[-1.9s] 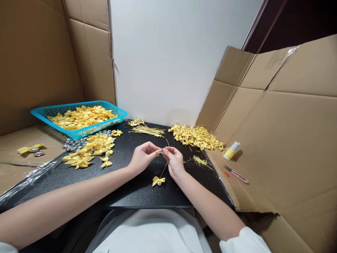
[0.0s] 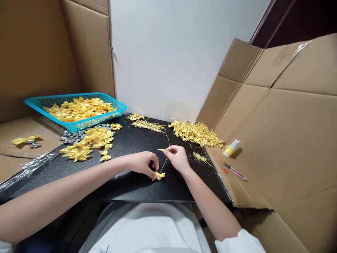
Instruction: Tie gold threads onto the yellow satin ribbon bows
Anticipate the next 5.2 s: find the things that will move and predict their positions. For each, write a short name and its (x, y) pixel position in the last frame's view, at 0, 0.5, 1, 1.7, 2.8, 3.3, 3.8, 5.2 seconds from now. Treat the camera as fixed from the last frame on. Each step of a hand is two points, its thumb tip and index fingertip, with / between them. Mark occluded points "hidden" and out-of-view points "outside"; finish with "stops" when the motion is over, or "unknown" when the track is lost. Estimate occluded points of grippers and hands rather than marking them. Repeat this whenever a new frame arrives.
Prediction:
yellow satin bow with silver bell: (159, 176) (163, 174) (166, 167) (167, 167) (170, 163) stops
gold thread loop: (162, 150) (166, 172) (168, 172) (167, 172) (170, 168) (170, 170) stops
left hand: (156, 178)/(158, 173) (161, 174)/(158, 173) (166, 170)/(165, 165) (169, 170)/(165, 170) (164, 165)/(166, 165) (169, 166)/(166, 167) stops
right hand: (164, 151)/(164, 154) (167, 174)/(166, 177) (172, 169)/(170, 173) (171, 168)/(169, 172) (174, 167)/(172, 169) stops

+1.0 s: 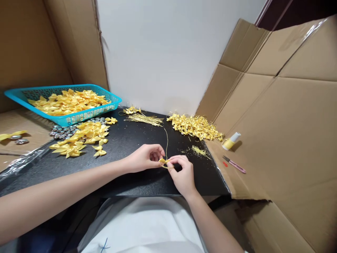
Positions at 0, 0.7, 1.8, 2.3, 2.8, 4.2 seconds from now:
yellow satin bow with silver bell: (163, 162) (164, 162) (167, 158) stops
right hand: (170, 163)/(168, 167) (169, 162)/(167, 166) (172, 161)/(170, 163) (171, 161)/(169, 163) stops

